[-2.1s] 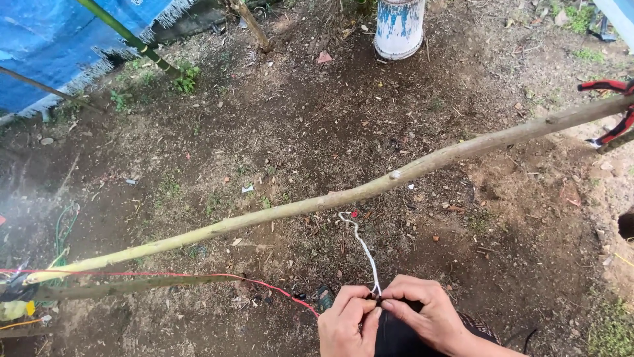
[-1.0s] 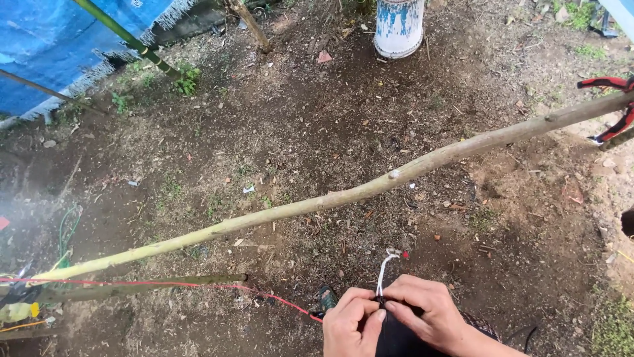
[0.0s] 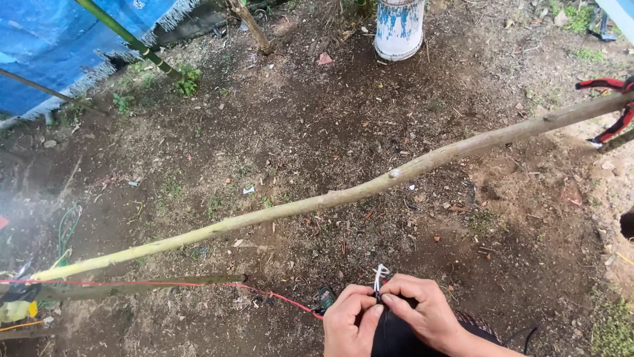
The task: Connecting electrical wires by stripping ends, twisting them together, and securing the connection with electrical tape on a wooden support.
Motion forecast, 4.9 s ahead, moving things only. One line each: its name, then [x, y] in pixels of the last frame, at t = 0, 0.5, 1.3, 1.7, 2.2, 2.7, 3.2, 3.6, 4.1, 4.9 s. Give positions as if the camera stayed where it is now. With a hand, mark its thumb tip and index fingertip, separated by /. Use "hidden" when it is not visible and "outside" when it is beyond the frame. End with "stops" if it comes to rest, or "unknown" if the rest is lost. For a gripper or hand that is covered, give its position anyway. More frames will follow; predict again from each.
white wire: [378, 277] [384, 267] [390, 269] [385, 271] [385, 260] [377, 273] [383, 286] [388, 297] [380, 268] [397, 311]
red wire: [253, 289] [253, 288] [257, 286] [273, 298] [258, 279] [259, 285] [259, 293] [268, 313] [258, 295] [260, 294]
small black-handled tool: hidden [412, 298] [411, 298] [414, 289] [414, 292] [414, 296] [426, 290] [435, 284] [448, 278] hidden
left hand: [379, 306]/[378, 307] [379, 304]/[378, 304] [375, 302]/[375, 303] [379, 305]/[378, 308] [374, 296]/[374, 295] [379, 306]/[383, 307] [379, 309]/[378, 309] [374, 305]/[374, 307] [386, 313]/[381, 311] [383, 313]/[389, 309]
right hand: [384, 296]/[382, 302] [386, 298]/[389, 303] [385, 296]/[384, 302] [386, 290]/[380, 290] [389, 299]/[386, 290] [388, 310]/[388, 307] [394, 318]/[392, 314] [405, 309]/[397, 296] [392, 308]/[393, 302] [400, 321]/[393, 317]

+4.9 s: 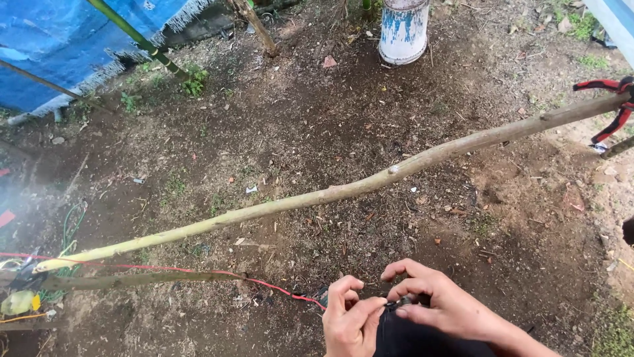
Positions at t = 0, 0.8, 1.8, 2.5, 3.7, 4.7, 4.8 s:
white wire: [393, 301] [392, 268] [400, 298] [404, 253] [389, 279] hidden hidden
red wire: [260, 282] [259, 293] [271, 311] [268, 272] [278, 257] [272, 277] [273, 280]
small black-handled tool: hidden [454, 287] [448, 282] [454, 267] hidden hidden hidden
right hand: [396, 312]/[390, 308] [396, 309]/[396, 295] [393, 318]/[399, 316] [398, 293]/[394, 285] [400, 299]/[393, 300] [399, 306]/[401, 309] [399, 309]/[399, 311]

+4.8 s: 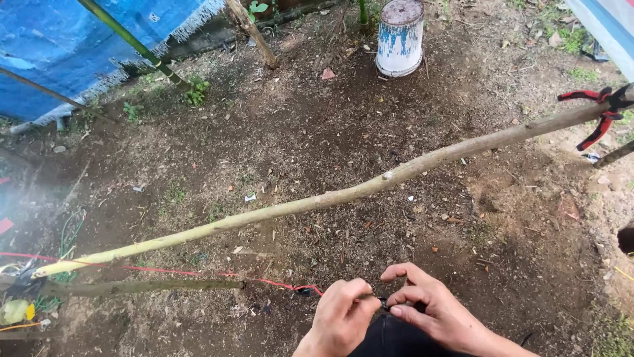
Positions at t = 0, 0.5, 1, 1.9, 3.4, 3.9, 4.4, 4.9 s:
white wire: hidden [384, 282] [389, 276] [383, 271] [401, 286] [383, 269] [382, 276] [375, 270]
red wire: [267, 282] [271, 281] [267, 295] [265, 283] [274, 316] [269, 284] [263, 290] [264, 272]
strip of black electrical tape: hidden [381, 299] [401, 284] [384, 284] [409, 297] [404, 179] [401, 169] [399, 169]
left hand: [377, 304]/[376, 302] [377, 306]/[376, 304] [372, 293]/[372, 292] [383, 293]/[383, 289] [397, 299]/[396, 298] [375, 294]/[378, 294] [371, 296]/[375, 294] [367, 292]/[368, 289]
right hand: [391, 310]/[391, 313] [386, 306]/[391, 310] [410, 282]/[408, 274] [392, 288]/[396, 294] [424, 300]/[423, 303] [403, 183]/[404, 178] [407, 168]/[418, 157] [393, 281]/[387, 280]

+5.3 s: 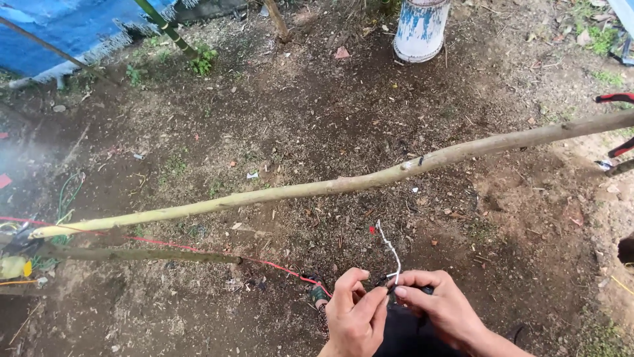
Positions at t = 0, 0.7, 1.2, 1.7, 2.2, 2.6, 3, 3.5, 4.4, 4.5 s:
white wire: [395, 256] [400, 275] [399, 261] [391, 248] [408, 266] [407, 262] [391, 257] [406, 271] [353, 296] [344, 300]
red wire: [271, 264] [278, 294] [277, 274] [282, 263] [285, 254] [281, 284] [281, 277] [289, 265] [231, 289] [229, 302]
left hand: [384, 293]/[384, 290] [383, 297]/[392, 302] [387, 300]/[392, 300] [386, 288]/[387, 284] [391, 286]/[391, 283] [385, 299]/[389, 300] [384, 294]/[385, 293] [388, 300]/[390, 301] [328, 342]/[329, 345] [322, 350]/[324, 353]
right hand: [394, 292]/[389, 292] [392, 294]/[391, 297] [401, 298]/[404, 302] [393, 290]/[397, 291] [400, 289]/[404, 293] [399, 293]/[403, 294] [392, 294]/[394, 296] [399, 301]/[413, 308] [336, 338]/[333, 335] [329, 344]/[326, 335]

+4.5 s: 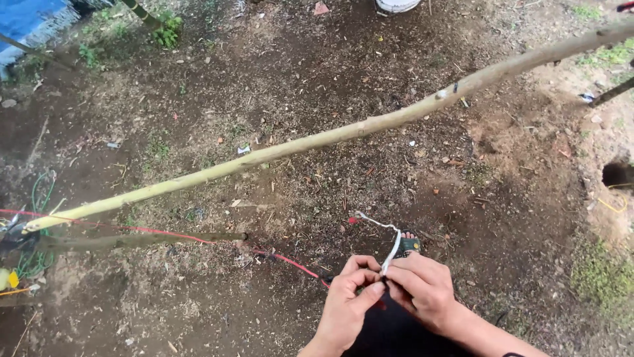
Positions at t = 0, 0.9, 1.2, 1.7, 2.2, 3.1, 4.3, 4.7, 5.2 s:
white wire: [397, 236] [354, 295] [352, 289] [323, 319] [318, 350] [348, 354] [346, 341] [345, 337] [359, 340]
red wire: [277, 256] [237, 293] [238, 278] [201, 320] [206, 333] [225, 338] [231, 315] [226, 329] [240, 310]
left hand: [384, 286]/[386, 289] [339, 346]/[346, 331] [341, 345]/[343, 343] outside outside outside outside outside outside
right hand: [390, 279]/[385, 272] [352, 329]/[362, 341] [348, 337]/[359, 347] [342, 341]/[352, 353] outside/[347, 353] outside outside outside outside

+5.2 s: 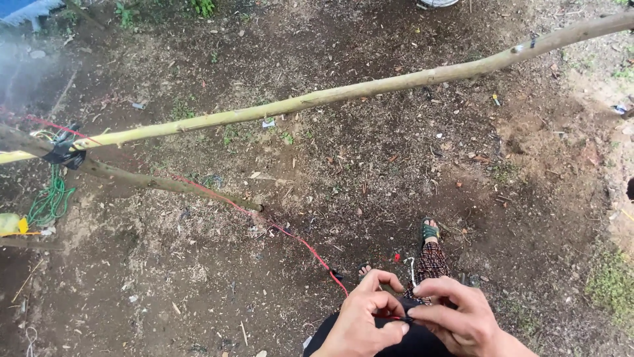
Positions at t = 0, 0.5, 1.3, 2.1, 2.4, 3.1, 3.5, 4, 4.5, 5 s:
white wire: [413, 273] [411, 285] [405, 243] [408, 258] [402, 267] [399, 258] [403, 275] [410, 269] [417, 266] [412, 272]
left hand: [402, 324]/[402, 321] [403, 315]/[402, 304] [402, 296]/[401, 292] [394, 291]/[395, 301] [390, 284]/[388, 285] [390, 299]/[392, 302] [400, 317]/[387, 306] [397, 315]/[396, 316] [402, 304]/[403, 308] [392, 295]/[402, 294]
right hand: [422, 321]/[412, 312] [419, 312]/[415, 312] [410, 291]/[405, 294] [403, 294]/[401, 296] [395, 296]/[395, 297] [399, 308]/[400, 310] [398, 310]/[402, 316] [403, 315]/[405, 318] [409, 309]/[410, 315] [412, 295]/[411, 297]

